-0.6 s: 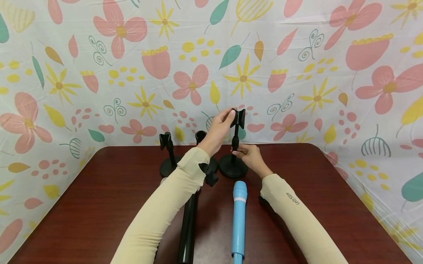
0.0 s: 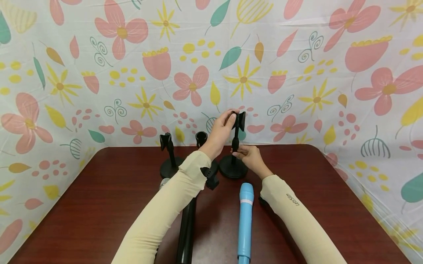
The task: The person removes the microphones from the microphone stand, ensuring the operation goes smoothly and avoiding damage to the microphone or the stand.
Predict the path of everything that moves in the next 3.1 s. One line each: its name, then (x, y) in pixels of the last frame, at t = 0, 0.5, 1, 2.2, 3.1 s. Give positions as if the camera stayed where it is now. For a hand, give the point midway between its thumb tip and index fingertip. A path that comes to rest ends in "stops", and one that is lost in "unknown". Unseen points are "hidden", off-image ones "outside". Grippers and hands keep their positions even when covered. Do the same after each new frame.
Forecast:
black desktop microphone stand: (235, 144) (235, 145) (235, 146) (236, 154) (237, 154)
left hand: (245, 112) (244, 114) (245, 116) (245, 129) (244, 134)

